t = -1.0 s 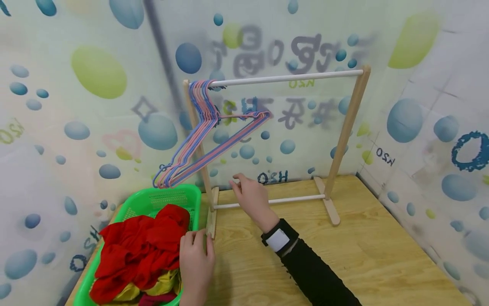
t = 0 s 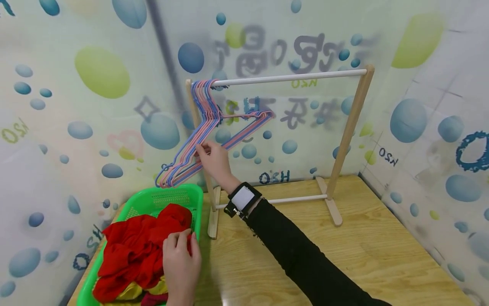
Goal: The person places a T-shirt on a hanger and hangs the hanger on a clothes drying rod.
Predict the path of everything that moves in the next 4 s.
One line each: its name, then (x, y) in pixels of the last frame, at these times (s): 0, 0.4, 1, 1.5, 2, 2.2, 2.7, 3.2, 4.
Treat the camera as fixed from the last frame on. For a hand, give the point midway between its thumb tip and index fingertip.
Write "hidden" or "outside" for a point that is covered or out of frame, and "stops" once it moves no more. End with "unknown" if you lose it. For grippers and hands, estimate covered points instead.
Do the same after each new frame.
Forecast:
pink plastic hanger: hidden (221, 136) (226, 137) (228, 128) (235, 149) (243, 160) (263, 188) (278, 199) (289, 208)
left hand: (198, 233) (199, 234) (200, 234) (200, 234) (199, 234) (201, 234) (204, 233) (205, 233) (188, 238)
right hand: (201, 148) (205, 145) (211, 138) (213, 130) (225, 161) (236, 178) (262, 201) (283, 210) (310, 220)

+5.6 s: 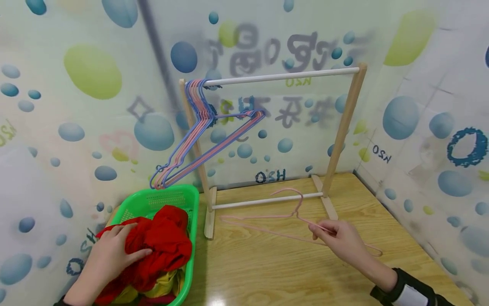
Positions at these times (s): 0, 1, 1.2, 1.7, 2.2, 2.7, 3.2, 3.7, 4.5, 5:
pink plastic hanger: (296, 221) (296, 222) (297, 220) (303, 217) (311, 214) (320, 209) (333, 203) (340, 202) (338, 204) (338, 206)
red T-shirt: (147, 249) (146, 249) (146, 250) (147, 250) (158, 244) (199, 226) (244, 202) (269, 216) (267, 226) (267, 226)
right hand: (318, 231) (317, 233) (319, 232) (324, 229) (332, 227) (341, 223) (352, 216) (360, 216) (356, 220) (356, 222)

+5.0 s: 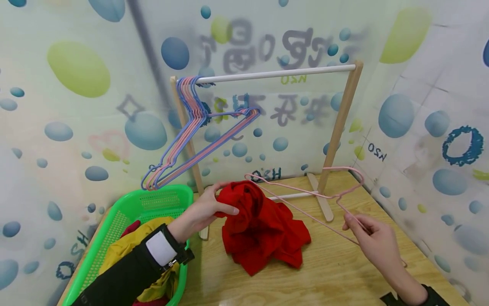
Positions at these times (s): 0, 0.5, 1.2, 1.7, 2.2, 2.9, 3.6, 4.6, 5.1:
pink plastic hanger: (333, 206) (334, 207) (340, 211) (340, 215) (336, 216) (332, 219) (322, 222) (315, 221) (312, 221)
red T-shirt: (262, 227) (260, 226) (250, 226) (245, 231) (245, 235) (248, 237) stops
left hand: (241, 195) (227, 192) (221, 187) (214, 189) (218, 193) (223, 201) (231, 213) (242, 223) (244, 225)
right hand: (351, 222) (352, 222) (356, 225) (357, 228) (353, 228) (349, 231) (340, 231) (333, 231) (329, 230)

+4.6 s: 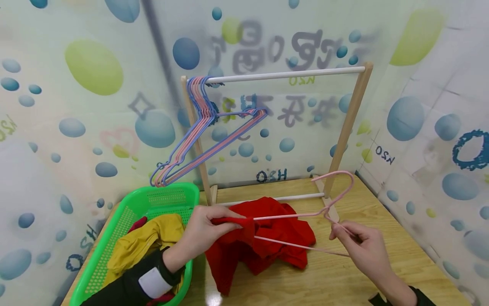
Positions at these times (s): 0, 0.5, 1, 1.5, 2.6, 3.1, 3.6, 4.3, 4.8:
pink plastic hanger: (322, 222) (319, 222) (313, 220) (303, 223) (294, 220) (284, 222) (281, 221) (272, 222) (257, 208)
left hand: (248, 221) (251, 223) (252, 223) (254, 226) (258, 222) (261, 222) (262, 222) (262, 222) (251, 210)
right hand: (339, 232) (335, 231) (331, 229) (324, 231) (314, 229) (305, 229) (301, 230) (293, 230) (308, 233)

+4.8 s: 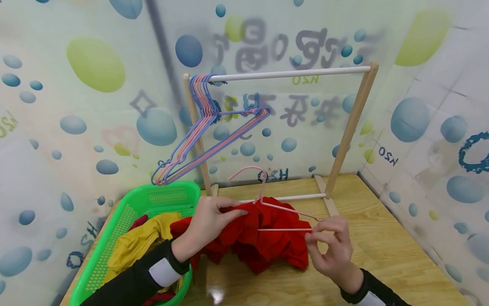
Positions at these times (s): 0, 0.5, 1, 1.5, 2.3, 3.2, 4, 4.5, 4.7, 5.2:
pink plastic hanger: (260, 209) (244, 189) (237, 187) (229, 184) (221, 185) (230, 195) (240, 205) (246, 208) (247, 208) (253, 209)
red T-shirt: (252, 232) (244, 226) (244, 225) (256, 222) (272, 223) (274, 229) (270, 235) (269, 238) stops
left hand: (254, 210) (240, 196) (233, 192) (227, 191) (221, 195) (229, 207) (238, 212) (244, 215) (245, 215) (251, 216)
right hand: (311, 234) (281, 239) (293, 229) (318, 206) (342, 190) (337, 195) (317, 208) (311, 215) (309, 217) (303, 218)

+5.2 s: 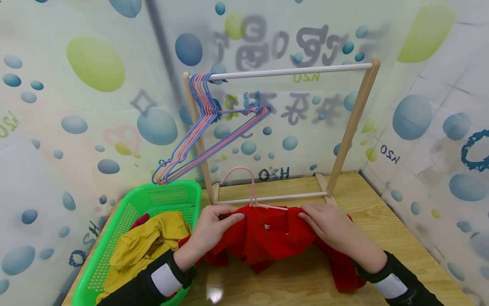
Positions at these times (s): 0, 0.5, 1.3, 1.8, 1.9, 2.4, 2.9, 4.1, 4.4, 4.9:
pink plastic hanger: (254, 208) (257, 209) (261, 209) (265, 209) (265, 209) (273, 207) (281, 204) (299, 195) (289, 196) (278, 195)
left hand: (252, 215) (254, 217) (258, 217) (261, 217) (262, 217) (266, 215) (243, 211) (219, 208) (233, 203) (229, 207)
right hand: (304, 217) (298, 218) (291, 218) (288, 218) (289, 217) (294, 213) (303, 212) (319, 202) (309, 205) (307, 202)

